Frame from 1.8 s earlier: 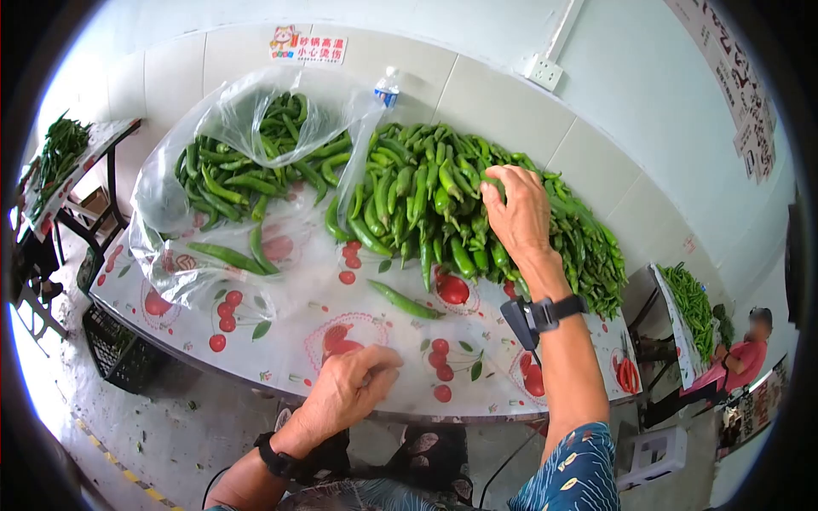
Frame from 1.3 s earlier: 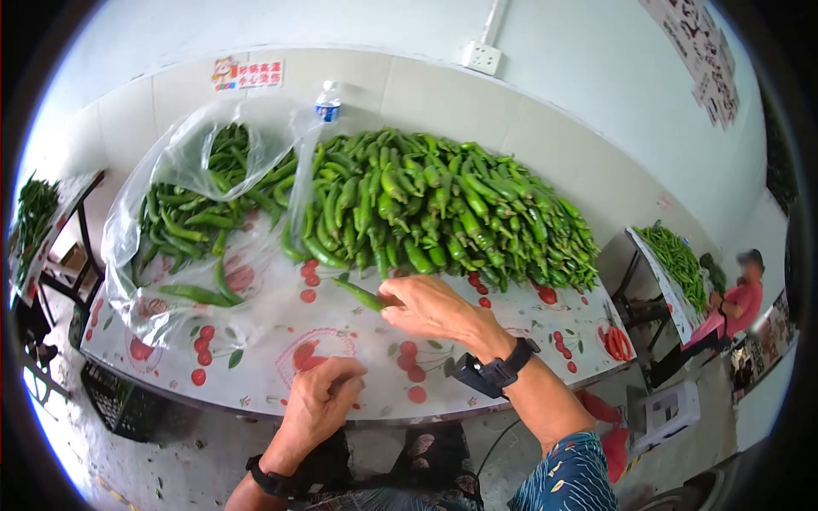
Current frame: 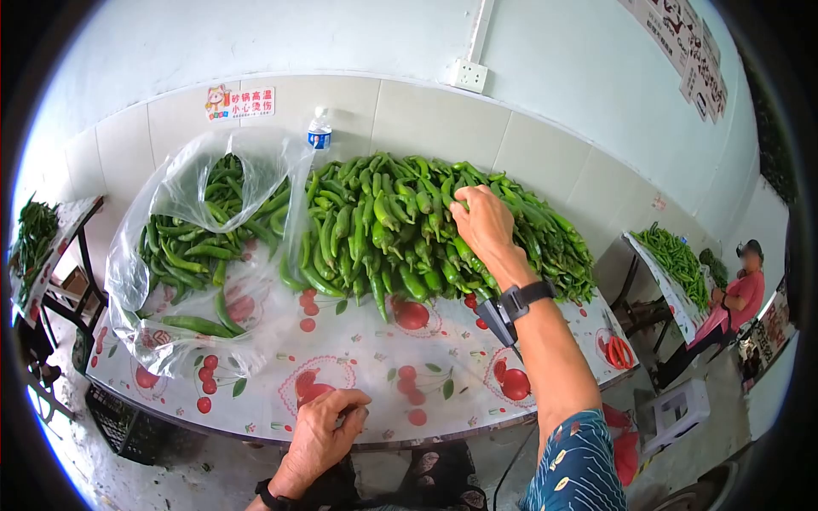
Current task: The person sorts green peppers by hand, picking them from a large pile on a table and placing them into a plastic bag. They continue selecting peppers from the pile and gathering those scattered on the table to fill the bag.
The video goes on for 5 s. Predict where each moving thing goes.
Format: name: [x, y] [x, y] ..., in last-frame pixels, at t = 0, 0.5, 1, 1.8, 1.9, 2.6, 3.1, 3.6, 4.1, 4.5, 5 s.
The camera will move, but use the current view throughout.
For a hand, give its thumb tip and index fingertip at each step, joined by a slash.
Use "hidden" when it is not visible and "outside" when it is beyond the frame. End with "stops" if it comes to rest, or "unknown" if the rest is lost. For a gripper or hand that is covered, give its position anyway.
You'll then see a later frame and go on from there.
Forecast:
left hand: [362, 413]/[362, 401] [362, 410]/[363, 398] [276, 366]/[278, 351] [203, 254]/[192, 220] [206, 254]/[194, 219] [207, 263]/[201, 237] [241, 300]/[248, 267] [241, 241]/[240, 210] [244, 264]/[244, 233] [241, 276]/[237, 236] [266, 299]/[284, 272]
right hand: [458, 205]/[461, 200] [466, 356]/[464, 343] [461, 405]/[455, 389] [459, 395]/[454, 387] [458, 394]/[455, 387] [463, 399]/[459, 389] [464, 402]/[462, 392] stops

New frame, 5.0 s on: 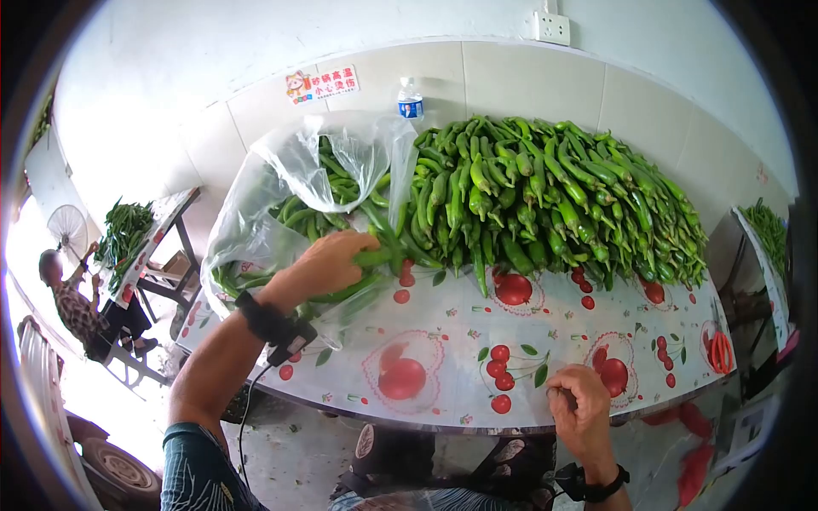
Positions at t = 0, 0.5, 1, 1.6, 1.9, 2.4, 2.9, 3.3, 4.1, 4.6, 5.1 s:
green pepper: hidden hidden hidden hidden hidden hidden [320, 235] [402, 317] [534, 169] [488, 167] hidden
left hand: [356, 271]/[376, 243] [366, 256]/[370, 237] [359, 275]/[367, 237] [347, 291]/[354, 270] [332, 298]/[343, 242] [304, 297]/[321, 254] [320, 238]/[324, 220] [366, 300]/[384, 273] [439, 385]/[444, 376] stops
right hand: [555, 392]/[556, 384] [556, 392]/[557, 383] [556, 392]/[558, 383] [556, 392]/[558, 384] [557, 393]/[560, 383] [556, 392]/[561, 383] [555, 393]/[557, 386] [560, 397]/[565, 377] [571, 202]/[568, 169] [492, 175]/[494, 160] [418, 231]/[415, 219]

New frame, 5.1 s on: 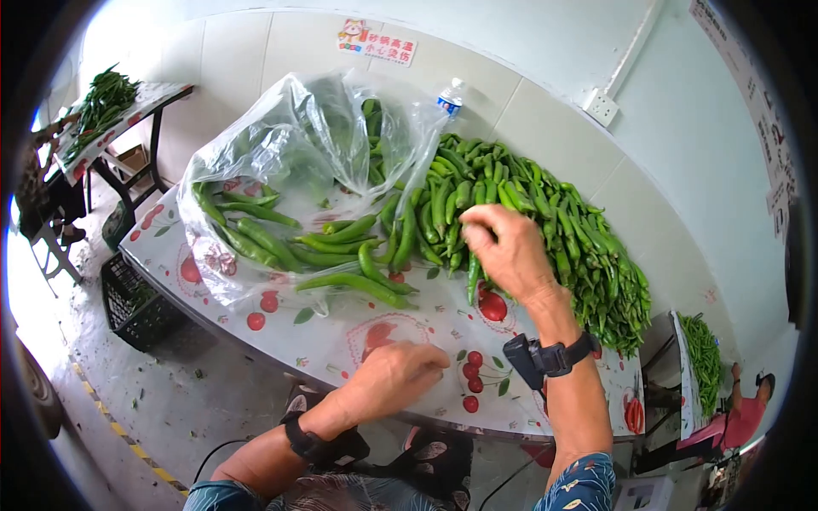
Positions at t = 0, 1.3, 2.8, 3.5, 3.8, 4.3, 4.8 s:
long green pepper: [354, 282] [422, 314] hidden hidden hidden hidden hidden
curved green pepper: [374, 272] [408, 331] [405, 309] [537, 216] [561, 206] hidden hidden
left hand: [435, 374]/[442, 365] [419, 331]/[422, 306] [415, 340]/[415, 317] [432, 356]/[436, 348] [438, 369]/[439, 363] stops
right hand: [470, 229]/[467, 217] [456, 336]/[453, 309] [453, 324]/[455, 307] [552, 255]/[549, 243] [578, 217]/[583, 208] [492, 235]/[488, 231] [435, 284]/[435, 281]

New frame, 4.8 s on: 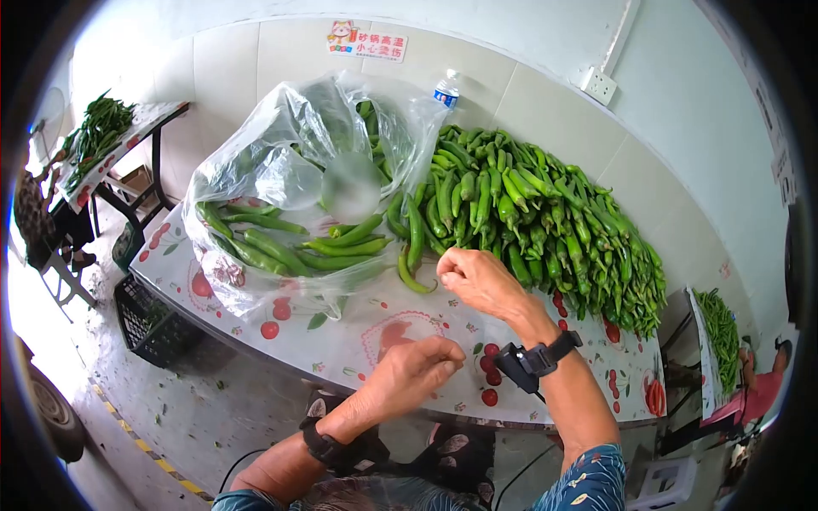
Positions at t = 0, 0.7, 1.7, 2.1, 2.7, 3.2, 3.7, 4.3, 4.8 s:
small curved light green pepper: [409, 277] [456, 326] [624, 201] hidden hidden hidden hidden hidden hidden
green pepper: [415, 236] [415, 236] [415, 236] [415, 236] [412, 228] [548, 185] [594, 206] hidden hidden
left hand: [451, 366]/[457, 361] [440, 347]/[443, 321] [453, 390]/[465, 377] [452, 388]/[463, 375] [454, 386]/[460, 370] [452, 388]/[460, 375] [456, 390]/[462, 376] [454, 388]/[461, 373] [448, 390]/[461, 373]
right hand: [445, 279]/[445, 275] [482, 321]/[472, 316] [636, 220]/[636, 216] [621, 214]/[624, 206] [414, 267]/[414, 257] [545, 220]/[547, 193] [601, 210]/[607, 201] [585, 186]/[585, 180] [368, 254]/[354, 219]

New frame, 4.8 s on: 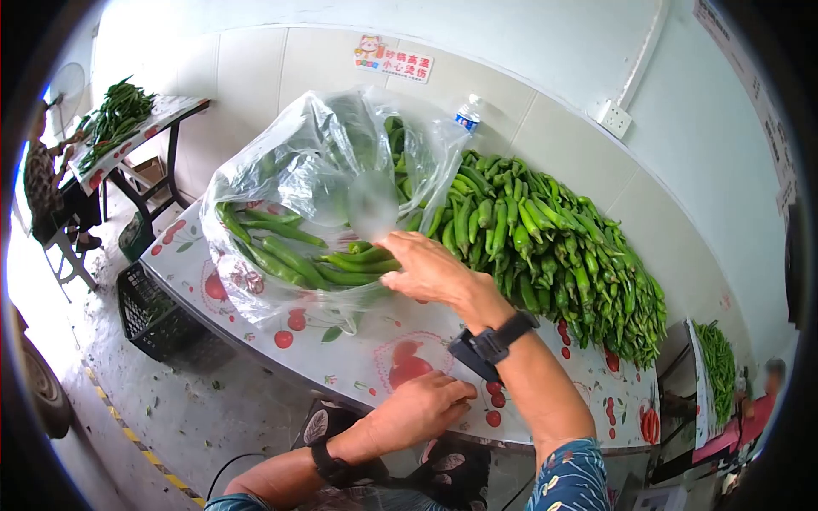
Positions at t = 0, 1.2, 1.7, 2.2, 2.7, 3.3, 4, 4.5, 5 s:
green pepper: hidden [488, 234] [487, 353] [502, 349] [518, 344] [631, 233] [608, 237] hidden hidden
long light green pepper: hidden [475, 272] [503, 344] [530, 350] [530, 350] [530, 350] [530, 350] [530, 350] [517, 353]
short green pepper: hidden hidden [521, 351] [542, 342] stops
slender green pepper: hidden hidden [510, 352] [538, 353] stops
left hand: [456, 409]/[470, 394] [460, 405]/[471, 389] [465, 403]/[484, 378] [466, 404]/[487, 378] [465, 409]/[483, 384] [466, 411]/[484, 389] [467, 412]/[482, 390] [468, 408]/[484, 388] [471, 404]/[485, 381]
right hand: [387, 273]/[376, 237] [479, 260]/[469, 240] [499, 365]/[499, 323] [528, 360]/[519, 333] [545, 359]/[537, 340] [628, 250]/[641, 246] [611, 241]/[621, 237] [545, 334]/[541, 327] [529, 361]/[527, 351]

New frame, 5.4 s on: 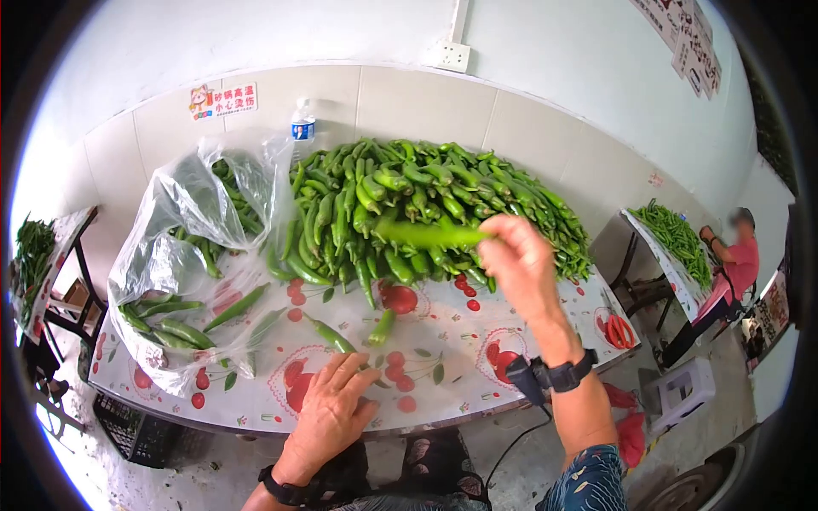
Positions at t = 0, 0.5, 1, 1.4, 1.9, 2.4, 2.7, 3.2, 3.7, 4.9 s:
long light green pepper: [432, 235] [506, 165] hidden hidden hidden hidden hidden hidden hidden hidden
short green pepper: [381, 328] [381, 328] [381, 328] [365, 332] [525, 166] hidden hidden hidden hidden hidden
slender green pepper: [336, 339] [336, 339] [336, 339] [336, 339] [336, 339] [336, 339] [336, 339] [336, 339] [316, 352] [563, 176]
left hand: [370, 407]/[375, 376] [370, 407]/[376, 376] [370, 406]/[375, 376] [370, 404]/[374, 375] [373, 407]/[377, 379] [371, 406]/[377, 378] [364, 398]/[366, 376] [354, 392]/[355, 381] [340, 385]/[344, 374] [338, 402]/[341, 385]
right hand: [482, 245]/[483, 230] [516, 176]/[519, 162] [493, 195]/[494, 184] [388, 325]/[367, 317] [531, 180]/[543, 167] [524, 172]/[519, 168] [418, 279]/[414, 272] [357, 334]/[343, 325] [353, 347]/[328, 342] [573, 203]/[575, 195]

